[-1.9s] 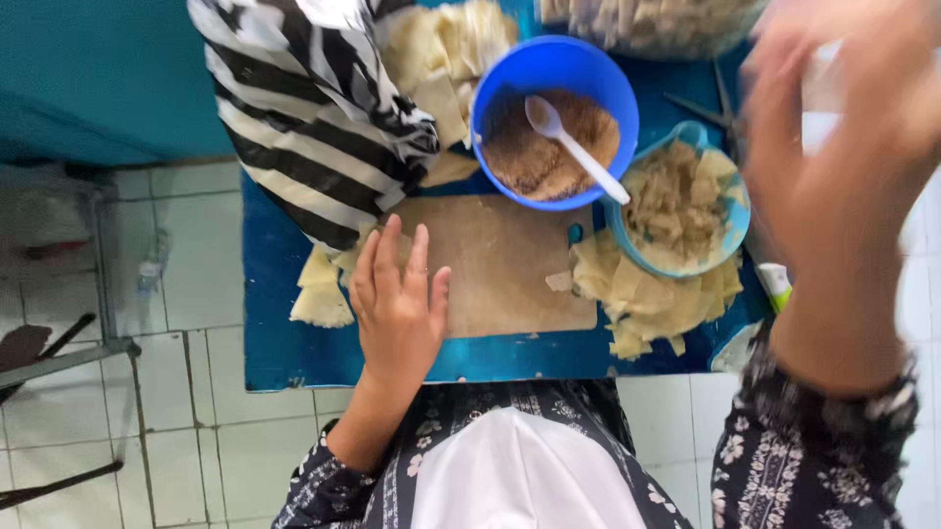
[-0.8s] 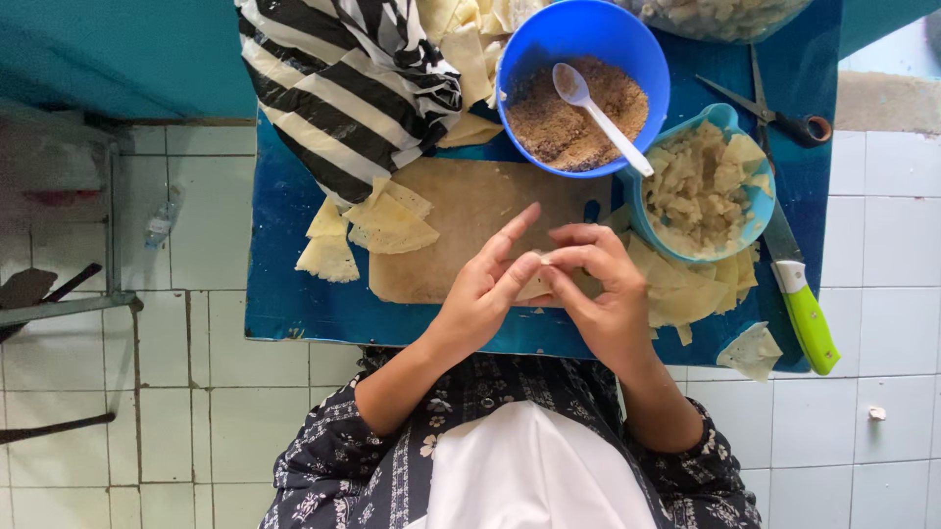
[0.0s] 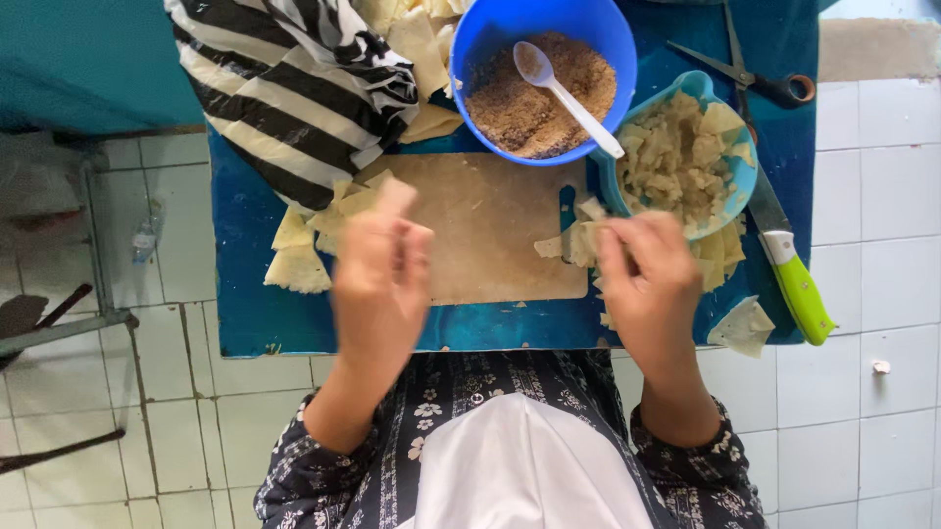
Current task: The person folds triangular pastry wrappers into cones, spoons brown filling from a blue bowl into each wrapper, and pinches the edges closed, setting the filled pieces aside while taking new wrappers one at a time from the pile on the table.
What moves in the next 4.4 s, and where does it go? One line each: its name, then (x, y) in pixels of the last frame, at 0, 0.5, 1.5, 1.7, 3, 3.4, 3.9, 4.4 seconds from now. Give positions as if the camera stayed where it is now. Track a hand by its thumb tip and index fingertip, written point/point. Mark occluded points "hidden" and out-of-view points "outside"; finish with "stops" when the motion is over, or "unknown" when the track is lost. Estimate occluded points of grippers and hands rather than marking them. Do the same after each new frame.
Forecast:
small pastry wrapper piece: (393, 197) (531, 272) hidden hidden hidden hidden hidden hidden
triangular pastry wrapper: hidden hidden (729, 272) (754, 281) (563, 369) (586, 384) (542, 373) (516, 351)
left hand: (424, 232)/(406, 191) (508, 267)/(530, 250) (644, 282)/(654, 261) (650, 287)/(655, 267) (543, 363)/(552, 340) (564, 376)/(555, 354) (516, 366)/(528, 349) (499, 360)/(515, 350)
right hand: (602, 234)/(608, 226) (555, 277)/(565, 243) (739, 282)/(753, 276) (784, 288)/(789, 286) (579, 372)/(591, 351) (622, 389)/(640, 351) (541, 411)/(571, 404) (543, 354)/(542, 344)

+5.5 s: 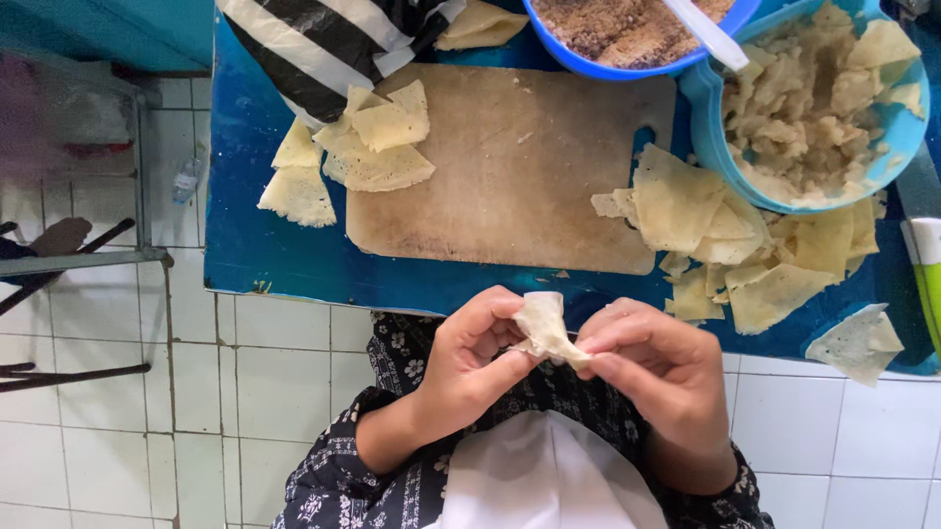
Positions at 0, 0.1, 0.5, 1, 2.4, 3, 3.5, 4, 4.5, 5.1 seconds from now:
triangular pastry wrapper: (547, 329) (556, 342) (554, 350) (549, 346) (556, 307) (495, 185) (504, 183) (514, 195) stops
triangular pastry wrapper: hidden hidden hidden hidden hidden hidden (672, 192) (672, 192) (720, 206) (558, 274)
left hand: (534, 353)/(537, 321) (526, 356)/(532, 325) (521, 361)/(541, 351) (516, 348)/(541, 340) (511, 316)/(542, 297) (503, 230)/(509, 184) (480, 187)/(466, 152) (489, 214)/(479, 197) (482, 223)/(491, 181) (536, 276)/(545, 242)
right hand: (599, 363)/(591, 351) (627, 357)/(610, 353) (652, 331)/(634, 320) (635, 345)/(621, 345) (799, 300)/(817, 294) (742, 272)/(783, 252) (551, 267)/(537, 231) (635, 237)/(619, 191) (766, 207)/(760, 211) (571, 287)/(576, 247)

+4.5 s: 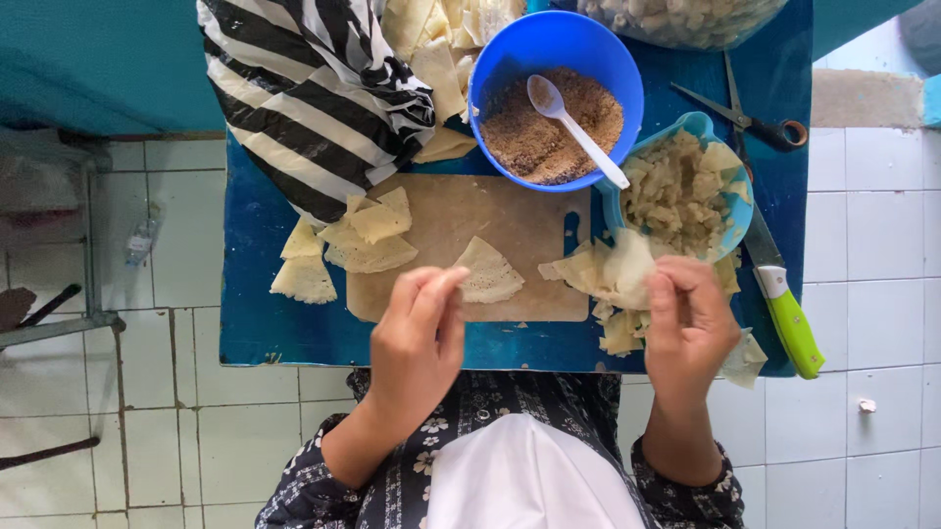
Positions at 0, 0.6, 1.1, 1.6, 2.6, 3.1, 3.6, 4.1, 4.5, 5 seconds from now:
triangular pastry wrapper: (629, 269) (519, 326) (557, 335) (554, 353) (514, 355) (482, 342) (502, 325) (478, 295) stops
left hand: (461, 297)/(466, 267) (504, 332)/(508, 303) (547, 354)/(560, 285) (544, 362)/(554, 303) (530, 343)/(536, 329) (483, 329)/(494, 329) (484, 314)/(496, 302) (461, 281)/(452, 266) (463, 287)/(455, 270) (452, 291)/(447, 274)
right hand: (656, 273)/(653, 276) (530, 338)/(531, 307) (572, 345)/(567, 317) (603, 303)/(610, 299) (547, 334)/(536, 311) (631, 275)/(628, 252) (529, 330)/(521, 306) (493, 277)/(490, 268) (639, 272)/(644, 250) (640, 262)/(654, 260)

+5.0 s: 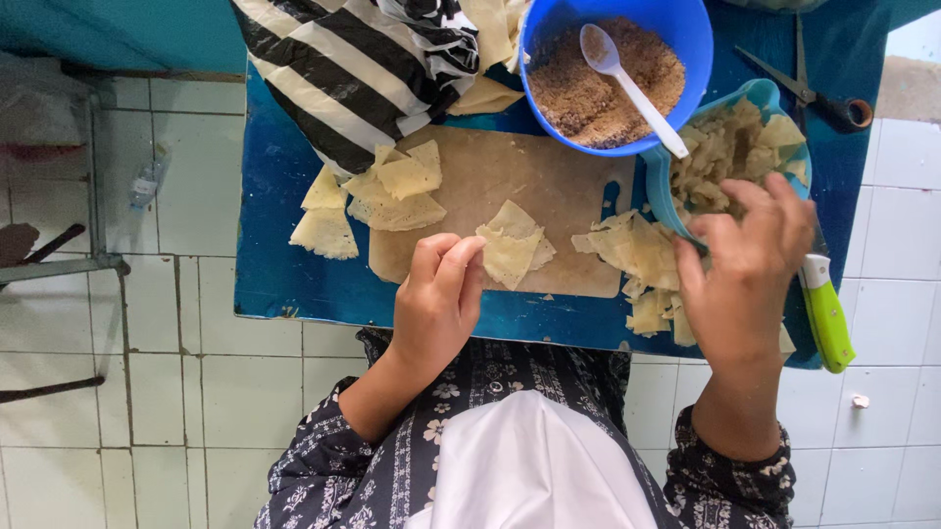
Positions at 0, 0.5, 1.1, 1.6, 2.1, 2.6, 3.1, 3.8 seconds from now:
white plastic spoon: (632, 90) (632, 90) (632, 90) (632, 90) (616, 34) (651, 45) (637, 222) (556, 286)
right hand: (677, 240)/(694, 239) (630, 262)/(622, 244) (553, 245)/(505, 204) (650, 146)/(690, 101) (598, 25)/(595, 33) (721, 15)/(678, 32) (720, 223)/(685, 225) (586, 327)/(577, 315)

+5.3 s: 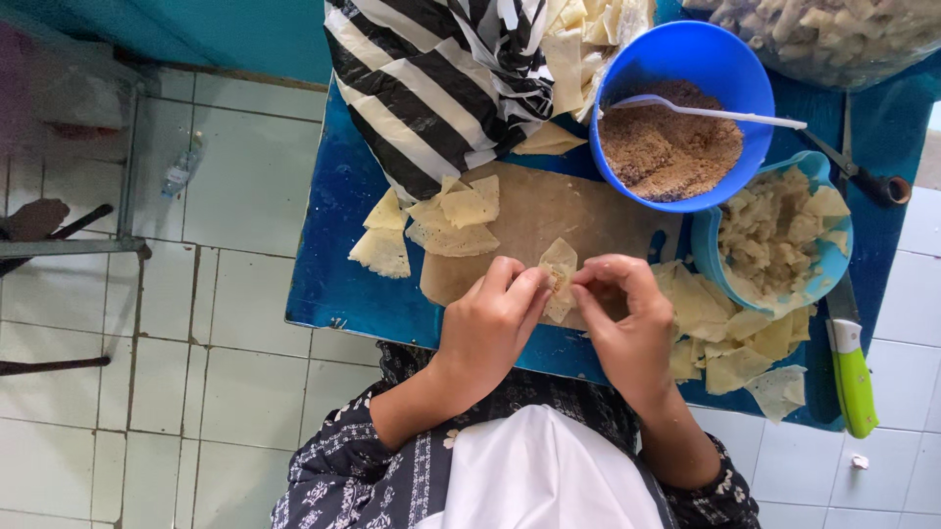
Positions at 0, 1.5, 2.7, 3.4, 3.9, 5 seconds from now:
triangular pastry wrapper: (557, 272) (558, 264) (558, 257) (561, 256) (567, 251) hidden
triangular pastry wrapper: (557, 291) (559, 280) (555, 270) (563, 265) (568, 254) hidden
left hand: (547, 292)/(543, 275) (528, 302)/(545, 279) (551, 273)/(539, 268) (538, 281)/(555, 256) (545, 273)/(552, 226) (503, 279)/(491, 229)
right hand: (577, 287)/(591, 268) (567, 297)/(568, 278) (565, 288)/(567, 272) (573, 284)/(576, 261) (579, 267)/(577, 238) outside

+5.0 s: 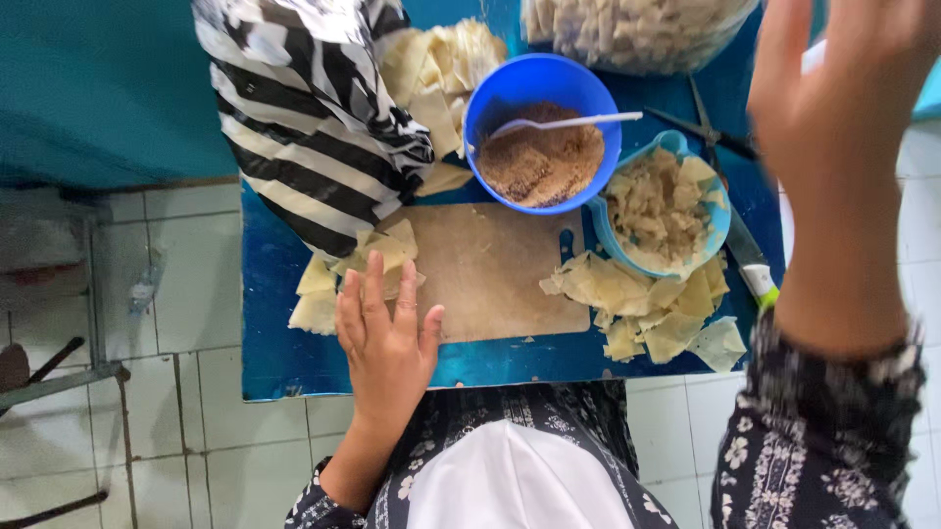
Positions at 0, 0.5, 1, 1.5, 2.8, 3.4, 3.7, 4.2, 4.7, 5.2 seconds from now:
triangular pastry wrapper: hidden (644, 303) (671, 312) (555, 317) hidden hidden hidden hidden hidden hidden
triangular pastry wrapper: hidden hidden hidden hidden (623, 277) (486, 329) (474, 297) stops
triangular pastry wrapper: hidden hidden hidden hidden hidden hidden hidden (533, 309) (537, 354) (539, 334)
left hand: (437, 310)/(411, 268) (569, 325)/(587, 297) (616, 324)/(620, 285) (525, 323)/(540, 307) (544, 319)/(543, 288) (478, 335)/(486, 312) (464, 297)/(462, 273) (471, 300)/(463, 285) (520, 372)/(519, 348) (494, 373)/(502, 331)
right hand: (749, 84)/(772, 67) (650, 308)/(658, 295) (712, 294)/(700, 301) (601, 291)/(592, 277) (637, 297)/(638, 287) (519, 322)/(503, 293) (503, 284)/(501, 273) (536, 338)/(544, 329) (572, 339)/(554, 326) (527, 361)/(529, 348)

